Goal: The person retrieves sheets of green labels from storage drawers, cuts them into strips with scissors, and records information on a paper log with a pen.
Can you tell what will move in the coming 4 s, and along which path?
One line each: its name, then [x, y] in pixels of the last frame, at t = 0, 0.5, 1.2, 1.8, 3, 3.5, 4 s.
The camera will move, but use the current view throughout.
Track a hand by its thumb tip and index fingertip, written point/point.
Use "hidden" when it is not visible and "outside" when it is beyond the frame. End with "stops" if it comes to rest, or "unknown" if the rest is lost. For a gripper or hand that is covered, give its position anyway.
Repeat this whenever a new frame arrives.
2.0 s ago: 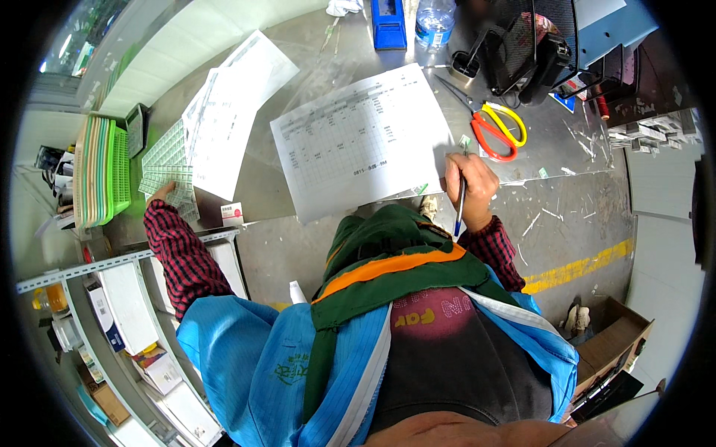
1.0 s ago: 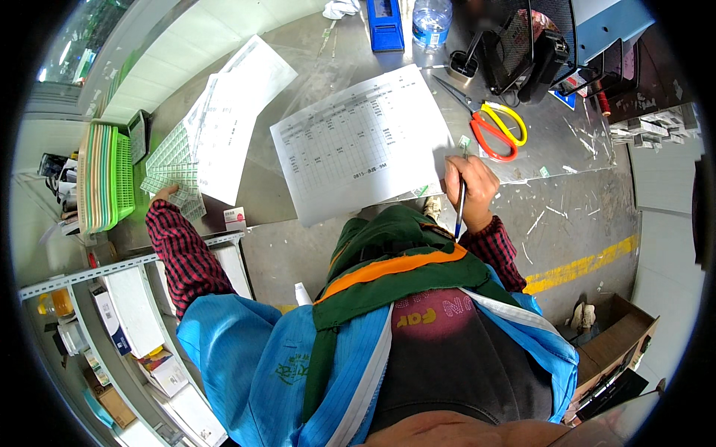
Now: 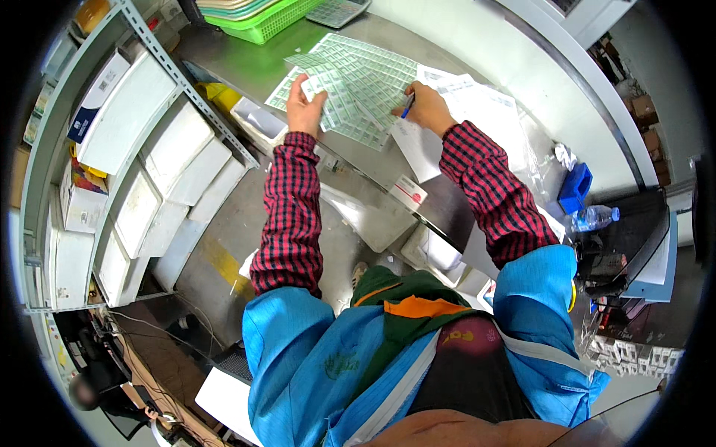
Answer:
blue ballpoint pen: [408, 105] [426, 93] [403, 202] [450, 357] [508, 388] [514, 383] [513, 405]
partial sheet of green labels: [339, 89] [355, 81] [364, 87] [354, 84] stops
printed paper log sheet: [543, 227] [543, 227] [543, 227] [527, 253] [523, 220] [546, 264] [544, 267]
left hand: [326, 94]/[310, 76] [332, 99]/[323, 74] [323, 88]/[322, 63] [437, 228]/[438, 216] [465, 194]/[448, 171] [462, 261]/[464, 238] [437, 345]/[440, 332]
right hand: [402, 111]/[411, 96] [410, 96]/[412, 94] [395, 181]/[397, 174] [445, 355]/[448, 343] [513, 384]/[513, 378] [518, 380]/[515, 373] [514, 404]/[512, 397]

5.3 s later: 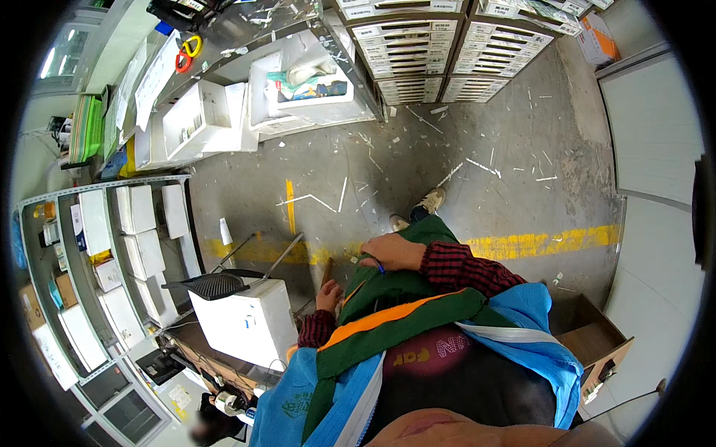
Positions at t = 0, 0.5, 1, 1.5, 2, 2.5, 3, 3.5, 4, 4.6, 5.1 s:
blue ballpoint pen: [376, 263] [379, 199] [415, 52] [427, 115] [442, 135] [421, 58] [433, 103] [401, 161] [384, 138] [420, 84] [420, 92]
white plastic drawer: [405, 39] [405, 39] [402, 39] [413, 68] [410, 77] stops
narrow green and white label strips: hidden hidden hidden [405, 63] [405, 63] [408, 66] [408, 101] [371, 166] [339, 182] [343, 198] [349, 196]
left hand: [337, 286]/[334, 281] [343, 302]/[341, 296] [343, 314]/[340, 310] [355, 282]/[351, 277] [347, 278]/[342, 273] [352, 272]/[347, 266] [371, 204]/[373, 200] [374, 164]/[374, 167] [344, 181]/[344, 186] [346, 199]/[346, 196] [352, 198]/[352, 195]
right hand: [365, 265]/[369, 254] [363, 205]/[356, 202] [405, 44]/[400, 41] [415, 111]/[414, 109] [424, 132]/[421, 137] [409, 67]/[422, 72] [423, 119]/[425, 124] [397, 181]/[401, 182] [382, 153]/[383, 154] [432, 104]/[426, 82] [433, 93]/[432, 88]

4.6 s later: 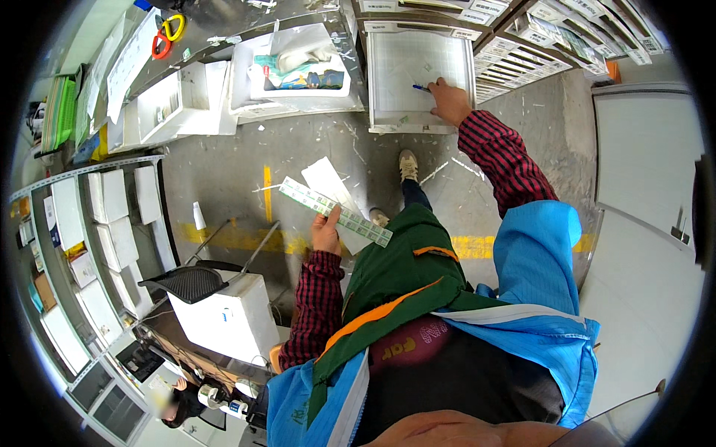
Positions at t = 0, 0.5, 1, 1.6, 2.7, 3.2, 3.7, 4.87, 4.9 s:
blue ballpoint pen: [425, 89] [424, 97] [424, 109] [437, 153] [577, 195] [313, 222] [188, 16] hidden hidden
narrow green and white label strips: [335, 210] [341, 208] [346, 202] [318, 183] [413, 81] stops
large sheet of green labels: [418, 76] [420, 75] [424, 78] [447, 91] [507, 151] [235, 267] [111, 194] [123, 104] [123, 105]
red and yellow scissors: [166, 35] [166, 35] [166, 35] [166, 35] [166, 35] [166, 35] [166, 35] [182, 33] [183, 33]
left hand: [336, 208]/[337, 204] [342, 206]/[342, 203] [348, 201]/[346, 196] [318, 179]/[314, 177] [417, 124]/[428, 125] [246, 269]/[242, 243] [109, 256]/[103, 232] [132, 159]/[137, 149] [132, 160]/[137, 150]
right hand: [435, 112]/[432, 88] [437, 101]/[437, 95] [440, 116]/[440, 112] [453, 164]/[450, 156] [554, 187]/[558, 183] [314, 234]/[279, 213] [196, 22]/[187, 13] [191, 36]/[199, 12] [192, 38]/[201, 13]

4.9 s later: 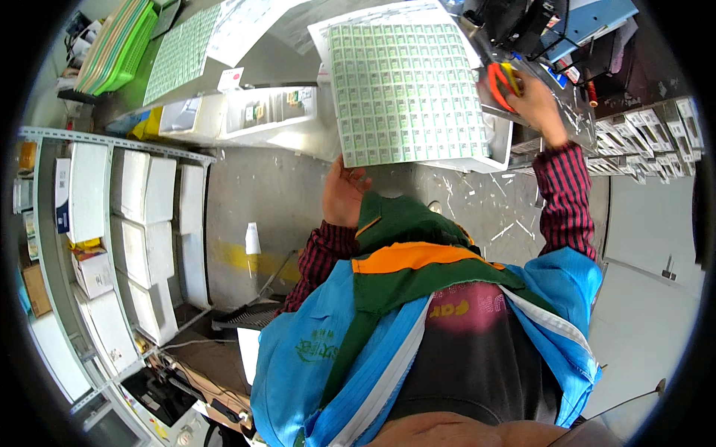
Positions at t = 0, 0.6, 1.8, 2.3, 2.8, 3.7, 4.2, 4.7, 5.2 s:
large sheet of green labels: [406, 94] [402, 93] [403, 95] [403, 97] [413, 95] [434, 103] [441, 117] [427, 106] [430, 107]
red and yellow scissors: [501, 80] [505, 146] [496, 156] [485, 184] [460, 212] [461, 200] [459, 184] [466, 193] [454, 160]
left hand: [333, 167]/[347, 156] [356, 167]/[354, 161] [384, 165]/[387, 166] [405, 157]/[410, 158] [420, 150]/[422, 147] [440, 162]/[442, 160] [438, 178]/[444, 181] [427, 172]/[429, 174] [430, 180]/[434, 184]
right hand: [512, 95]/[516, 74] [504, 175]/[504, 150] [495, 189]/[496, 156] [474, 199]/[477, 186] [452, 225]/[456, 218] [452, 208]/[453, 216] [451, 185]/[450, 208] [470, 188]/[452, 214] [452, 157]/[443, 181]

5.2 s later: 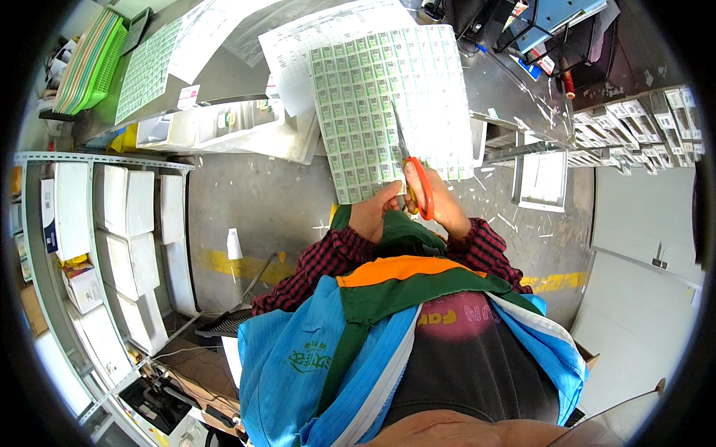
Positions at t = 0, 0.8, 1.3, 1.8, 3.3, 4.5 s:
large sheet of green labels: [389, 110] [392, 112] [403, 104] [395, 75] [387, 72] [403, 95]
red and yellow scissors: [411, 165] [412, 153] [426, 147] [446, 141] [456, 162] [456, 147]
left hand: [391, 185]/[396, 188] [398, 198]/[394, 194] [383, 195]/[374, 177] [330, 158]/[320, 129] [294, 149]/[288, 106] [355, 82]/[378, 49]
right hand: [408, 162]/[404, 186] [404, 150]/[404, 169] [421, 152]/[419, 162] [447, 154]/[436, 154] [453, 180]/[447, 170] [457, 172]/[462, 154]

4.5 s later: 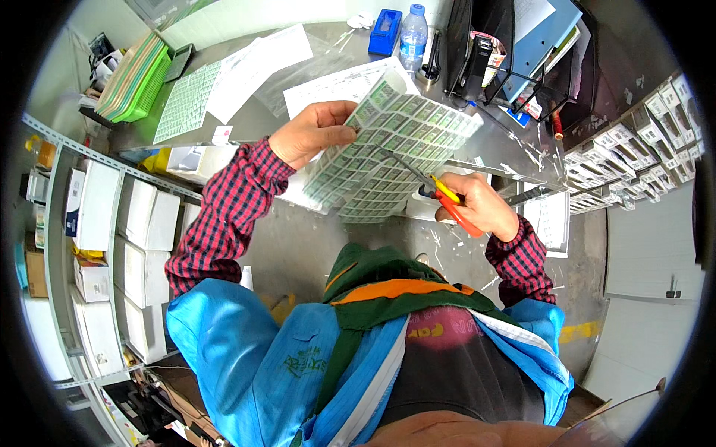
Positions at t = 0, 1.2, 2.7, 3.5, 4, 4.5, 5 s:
large sheet of green labels: [386, 145] [386, 148] [361, 94] [363, 97] [366, 96] [363, 99] [366, 113]
red and yellow scissors: [436, 189] [422, 187] [403, 87] [405, 86] [413, 86] [416, 102] [417, 108]
left hand: [348, 134]/[368, 108] [379, 124]/[379, 107] [355, 55]/[360, 45] [358, 55]/[360, 42] [362, 53]/[364, 38] [350, 38]/[360, 32] [359, 54]/[367, 46]
right hand: [436, 210]/[442, 196] [404, 175]/[392, 162] [385, 90]/[387, 83] [388, 90]/[392, 87] [396, 87]/[397, 92] [397, 105]/[403, 113] [398, 119]/[410, 117]

